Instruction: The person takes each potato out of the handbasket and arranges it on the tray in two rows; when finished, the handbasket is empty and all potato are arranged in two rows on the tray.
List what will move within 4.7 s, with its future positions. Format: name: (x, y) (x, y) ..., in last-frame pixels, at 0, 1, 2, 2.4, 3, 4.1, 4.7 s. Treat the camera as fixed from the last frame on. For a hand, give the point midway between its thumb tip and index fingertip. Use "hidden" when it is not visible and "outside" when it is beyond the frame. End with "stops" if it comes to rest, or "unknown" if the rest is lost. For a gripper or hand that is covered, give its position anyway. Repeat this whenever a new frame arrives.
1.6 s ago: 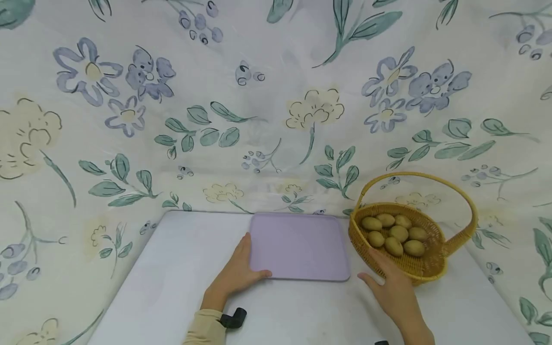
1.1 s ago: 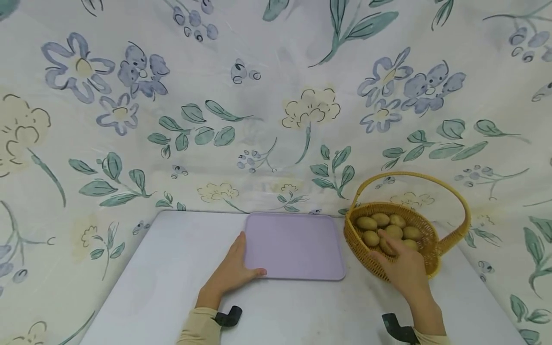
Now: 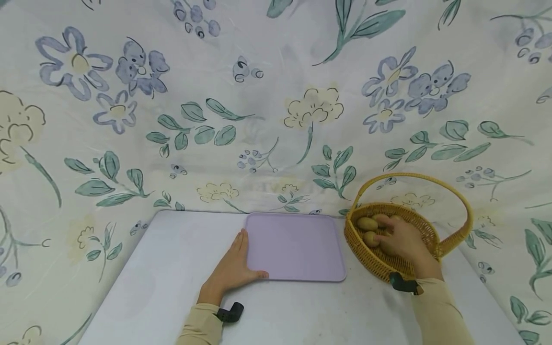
small yellow-brown potato: (371, 239) (371, 239) (371, 239) (370, 238) (372, 233) (368, 224) (359, 221)
right hand: (368, 228) (365, 238) (363, 238) (365, 238) (366, 233) (363, 225) (353, 221)

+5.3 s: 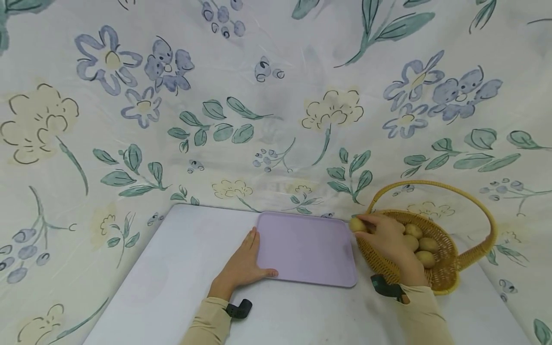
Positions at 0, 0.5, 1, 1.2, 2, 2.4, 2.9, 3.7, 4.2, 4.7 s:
small yellow-brown potato: (358, 225) (336, 220) (321, 219) (313, 219) (293, 217) (285, 214) (279, 217) (273, 215) (271, 217) (271, 219)
right hand: (351, 225) (329, 221) (314, 221) (306, 220) (285, 218) (277, 216) (271, 217) (264, 216) (263, 218) (263, 220)

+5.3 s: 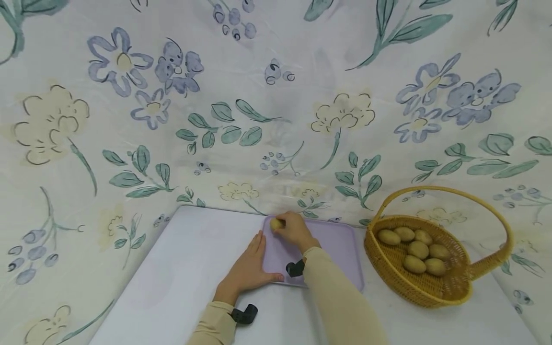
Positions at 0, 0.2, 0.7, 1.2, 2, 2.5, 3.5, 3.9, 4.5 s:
right hand: (269, 225) (269, 226) (267, 224) (267, 223) (266, 224) (265, 221) (277, 207) (288, 208) (326, 215)

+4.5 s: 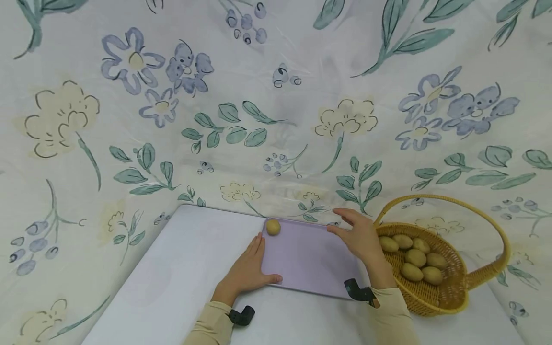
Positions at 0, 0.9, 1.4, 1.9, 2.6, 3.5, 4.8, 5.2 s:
small yellow-brown potato: (412, 272) (412, 272) (412, 272) (412, 272) (416, 263) (413, 264) (414, 245) (414, 241)
right hand: (325, 220) (397, 239) (408, 242) (406, 251) (402, 257) (397, 260) (397, 245) (395, 239)

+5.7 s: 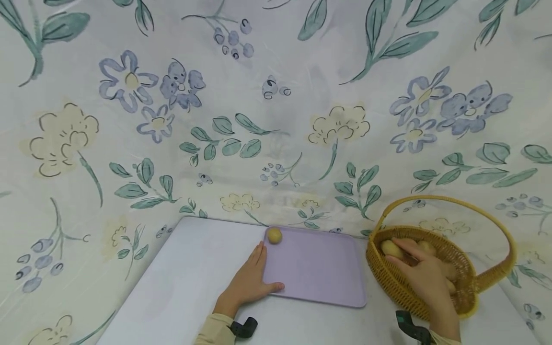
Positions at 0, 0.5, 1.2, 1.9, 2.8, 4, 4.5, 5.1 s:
small yellow-brown potato: (392, 249) (373, 247) (344, 242) (331, 238) (314, 237) (299, 233) (296, 234) (295, 234)
right hand: (383, 248) (364, 246) (334, 242) (324, 237) (306, 238) (294, 233) (290, 234) (289, 234)

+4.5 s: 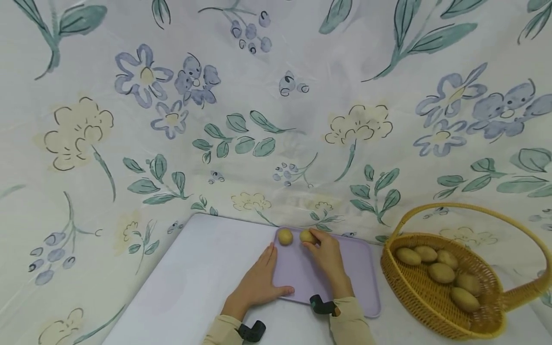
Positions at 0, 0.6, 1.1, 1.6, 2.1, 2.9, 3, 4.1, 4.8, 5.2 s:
right hand: (302, 237) (300, 237) (298, 239) (295, 238) (295, 237) (293, 238) (293, 238) (310, 229) (366, 239) (392, 253)

